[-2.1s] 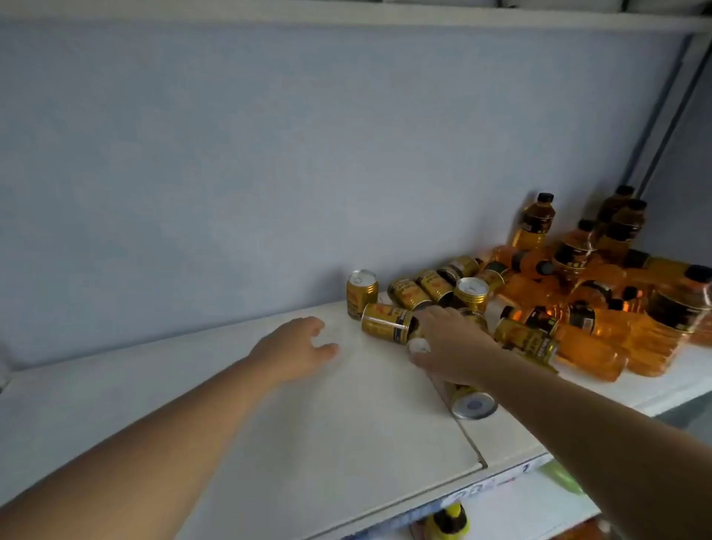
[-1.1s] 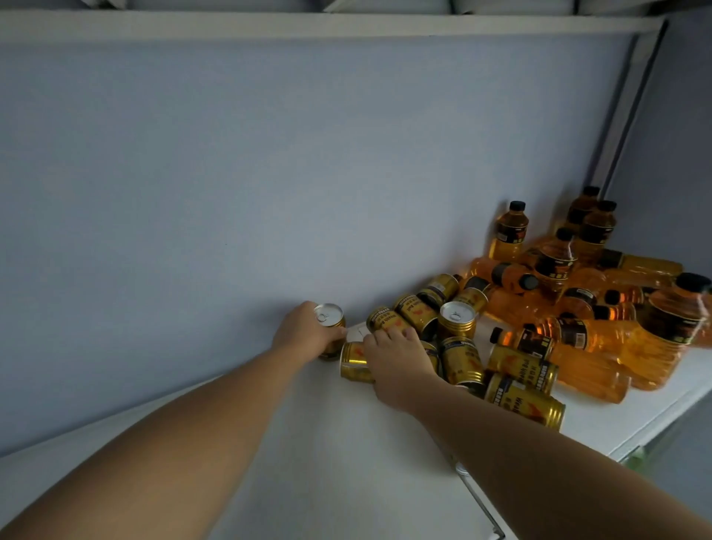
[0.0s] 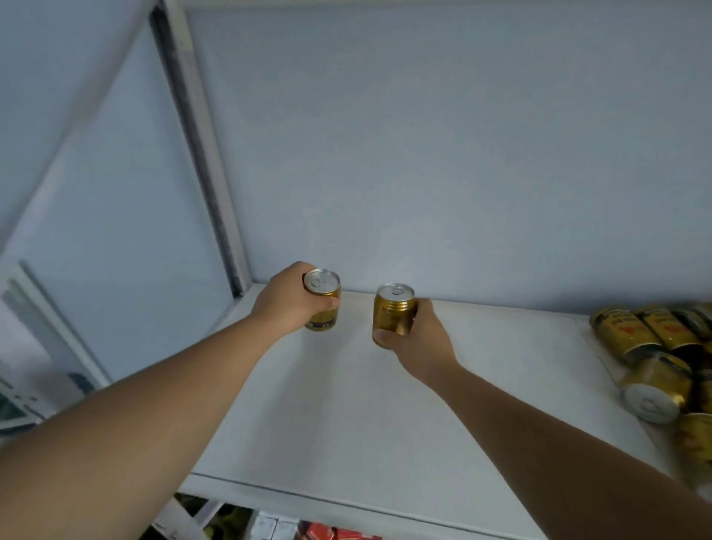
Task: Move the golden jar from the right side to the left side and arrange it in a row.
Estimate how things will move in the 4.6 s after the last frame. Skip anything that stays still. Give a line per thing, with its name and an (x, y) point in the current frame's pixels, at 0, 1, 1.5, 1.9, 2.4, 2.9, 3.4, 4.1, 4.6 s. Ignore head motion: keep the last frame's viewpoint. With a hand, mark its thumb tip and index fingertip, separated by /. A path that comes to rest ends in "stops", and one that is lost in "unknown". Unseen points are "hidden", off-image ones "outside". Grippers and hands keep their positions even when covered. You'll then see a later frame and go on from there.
golden can: (322, 298) (278, 303) (274, 288) stops
golden can: (394, 313) (320, 305) (318, 292) stops
golden can: (656, 386) (656, 386) (656, 386) (656, 386) (656, 386) (656, 386) (664, 376) (597, 368) (401, 333)
golden can: (695, 445) (695, 445) (695, 445) (695, 445) (695, 445) (695, 445) outside (701, 431) (470, 350)
left hand: (341, 302)/(323, 284) (287, 317)/(271, 294) (283, 301)/(268, 285) (291, 310)/(276, 298) (525, 394)/(503, 362) (706, 459)/(656, 408) outside/(620, 378) (613, 373)/(585, 379) (424, 324)/(398, 334)
right hand: (377, 332)/(403, 308) (302, 325)/(325, 303) (300, 310)/(323, 295) (331, 322)/(362, 298) (564, 419)/(591, 369) outside (704, 456)/outside (673, 446)/(688, 457) (447, 371)/(476, 353)

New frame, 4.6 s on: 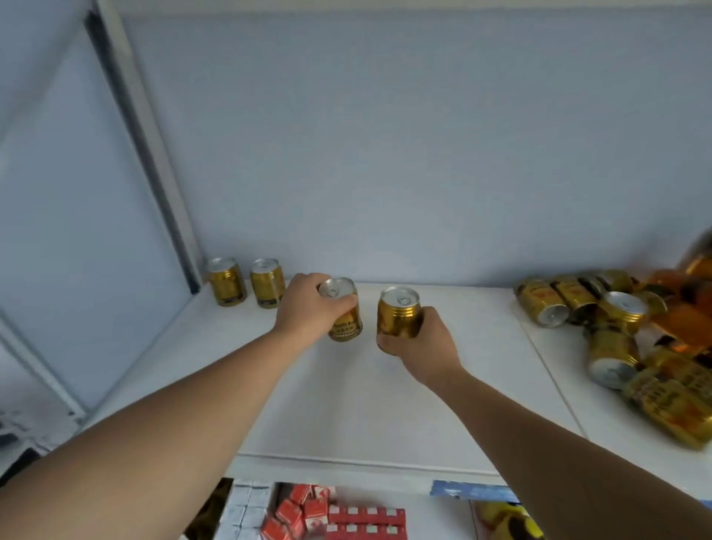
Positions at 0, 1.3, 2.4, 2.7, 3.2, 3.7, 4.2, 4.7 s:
golden can: (340, 308) (317, 283) stops
golden can: (398, 317) (352, 282) stops
golden can: (612, 356) (612, 356) (612, 356) (612, 356) (616, 341) (588, 334) (420, 314) (223, 306)
golden can: (671, 407) (671, 407) (671, 407) (671, 407) (661, 395) (651, 386) (486, 324) (284, 303)
left hand: (357, 297)/(335, 308) (324, 276)/(303, 271) (489, 341)/(474, 319) (613, 374)/(585, 350) (649, 357)/(582, 345) (599, 341)/(574, 337) (438, 316)/(416, 292) (237, 308)/(216, 282)
right hand: (378, 337)/(405, 320) (335, 301)/(355, 290) (512, 351)/(552, 327) (653, 403)/(686, 371) (664, 425)/(702, 388) (629, 403)/(670, 371) (475, 336)/(508, 304) (271, 307)/(294, 274)

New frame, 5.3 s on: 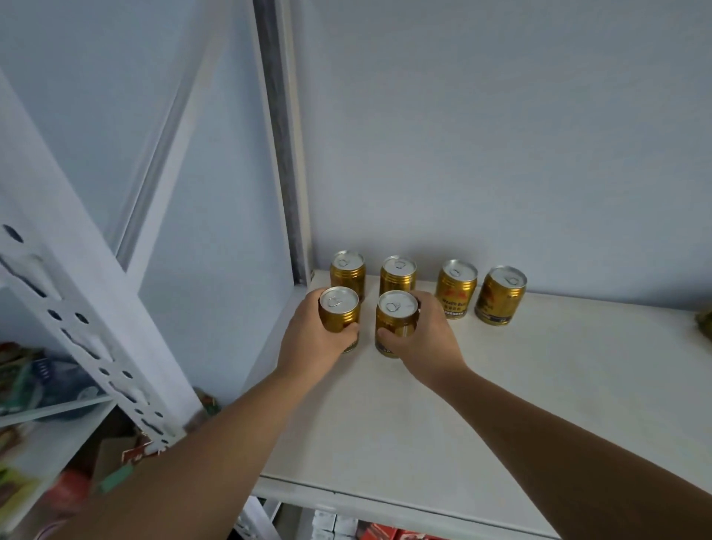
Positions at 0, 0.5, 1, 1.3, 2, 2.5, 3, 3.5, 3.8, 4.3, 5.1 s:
golden can: outside outside outside outside outside outside outside (704, 365) (529, 353) (468, 328) (465, 330)
golden can: outside outside outside outside outside outside outside outside (609, 376) (522, 340) (521, 335)
left hand: (361, 326)/(330, 289) (360, 326)/(329, 288) (443, 341)/(427, 287) (623, 388)/(594, 331) outside outside outside outside/(711, 340) (575, 364)/(545, 333) (492, 336)/(471, 307) (488, 339)/(460, 300)
right hand: (380, 332)/(408, 293) (380, 333)/(411, 293) (445, 356)/(481, 310) (633, 408)/(667, 363) outside outside outside outside (593, 404)/(609, 369) (502, 357)/(527, 334) (501, 355)/(525, 328)

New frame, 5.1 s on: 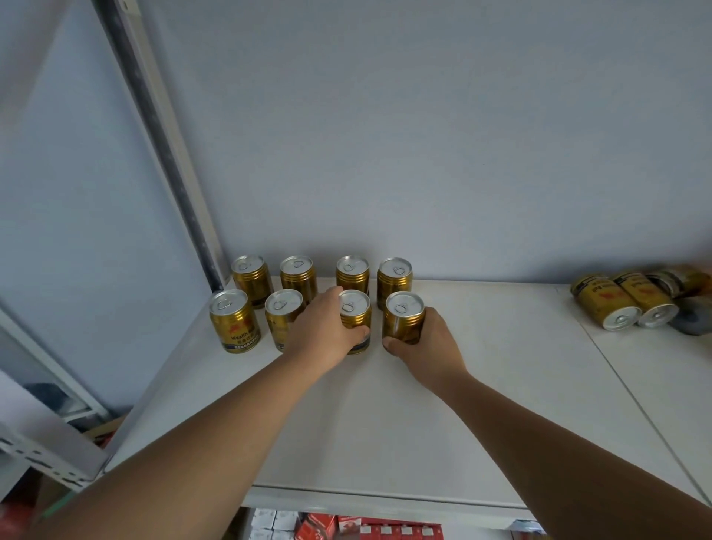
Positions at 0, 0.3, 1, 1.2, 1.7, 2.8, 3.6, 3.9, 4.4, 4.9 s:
golden can: (605, 302) (605, 302) (605, 302) (605, 302) (605, 302) (602, 302) (599, 312) (537, 376) (292, 412) (201, 384)
golden can: (646, 298) (646, 298) (646, 298) (646, 298) (646, 298) (642, 288) (681, 318) (642, 379) (412, 418) (274, 396)
left hand: (370, 326)/(347, 293) (371, 328)/(346, 291) (496, 336)/(476, 306) (596, 353)/(565, 319) (670, 364)/(623, 336) (567, 301)/(590, 283) (624, 344)/(580, 314) (575, 413)/(522, 374) (331, 442)/(291, 408) (230, 405)/(203, 385)
right hand: (384, 340)/(411, 313) (383, 342)/(410, 316) (520, 380)/(561, 347) (621, 409)/(669, 380) outside (633, 314)/(664, 297) (660, 312)/(686, 306) (618, 366)/(639, 341) (383, 406)/(410, 376) (247, 386)/(284, 358)

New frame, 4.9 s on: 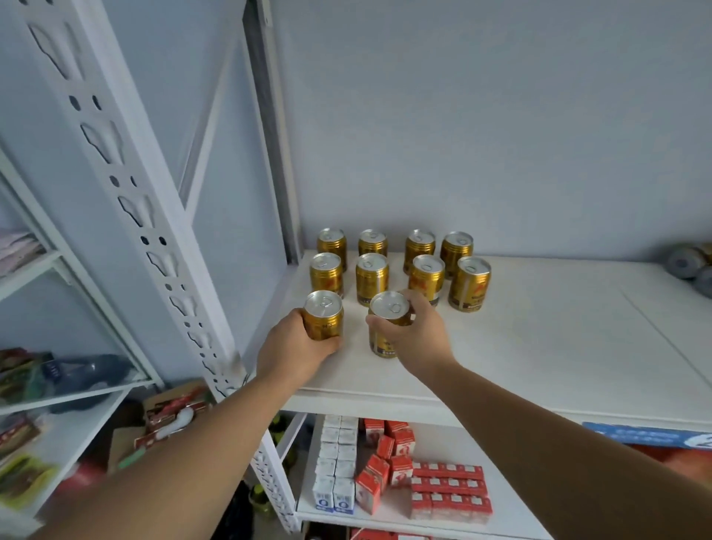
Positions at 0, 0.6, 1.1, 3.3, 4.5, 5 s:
golden can: (388, 323) (371, 319) stops
golden can: (692, 261) (692, 261) (692, 261) (697, 253) (649, 266) (629, 269)
golden can: outside outside outside (711, 284) (671, 273) (688, 254)
left hand: (345, 335)/(319, 321) (341, 331)/(313, 318) (337, 346)/(302, 339) outside/(682, 265) (684, 276)/(644, 273) (651, 284)/(626, 264)
right hand: (369, 314)/(391, 297) (352, 319)/(375, 295) (375, 331)/(412, 298) outside (672, 255)/(683, 262) (681, 243)/(696, 242)

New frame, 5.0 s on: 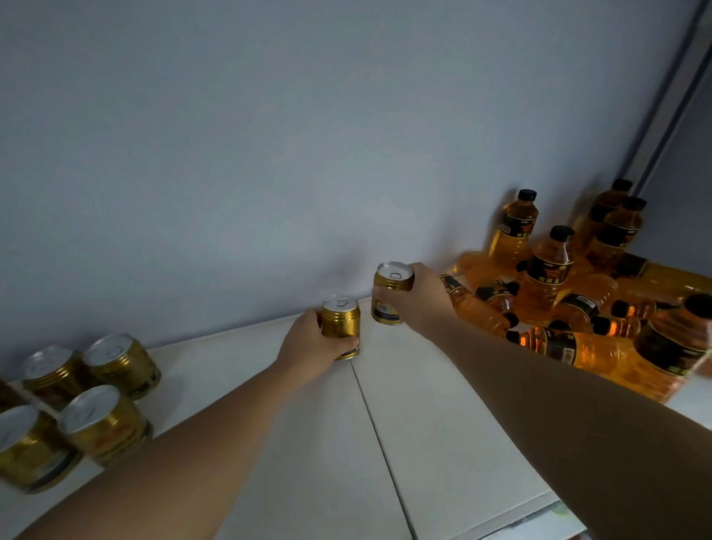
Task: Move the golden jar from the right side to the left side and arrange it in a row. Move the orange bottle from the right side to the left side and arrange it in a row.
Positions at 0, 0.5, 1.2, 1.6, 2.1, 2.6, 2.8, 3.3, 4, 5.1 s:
golden can: (340, 325) (254, 420) outside outside outside outside outside outside hidden hidden
golden can: (392, 293) (330, 372) (82, 525) (66, 539) (72, 535) (82, 529) (82, 529) (82, 529) (82, 529) hidden
orange drink bottle: (516, 369) (516, 369) (516, 369) (516, 369) (516, 369) (516, 369) (516, 369) (516, 369) (516, 369) (533, 378)
left hand: (357, 341)/(336, 320) (286, 436)/(246, 407) outside outside outside outside outside outside (511, 439)/(496, 472) (513, 336)/(492, 358)
right hand: (373, 288)/(394, 279) (308, 369)/(338, 342) (39, 534)/(108, 469) outside/(95, 483) outside/(98, 482) outside/(140, 477) outside/(148, 505) outside (649, 502)/(666, 461) (617, 392)/(640, 369)

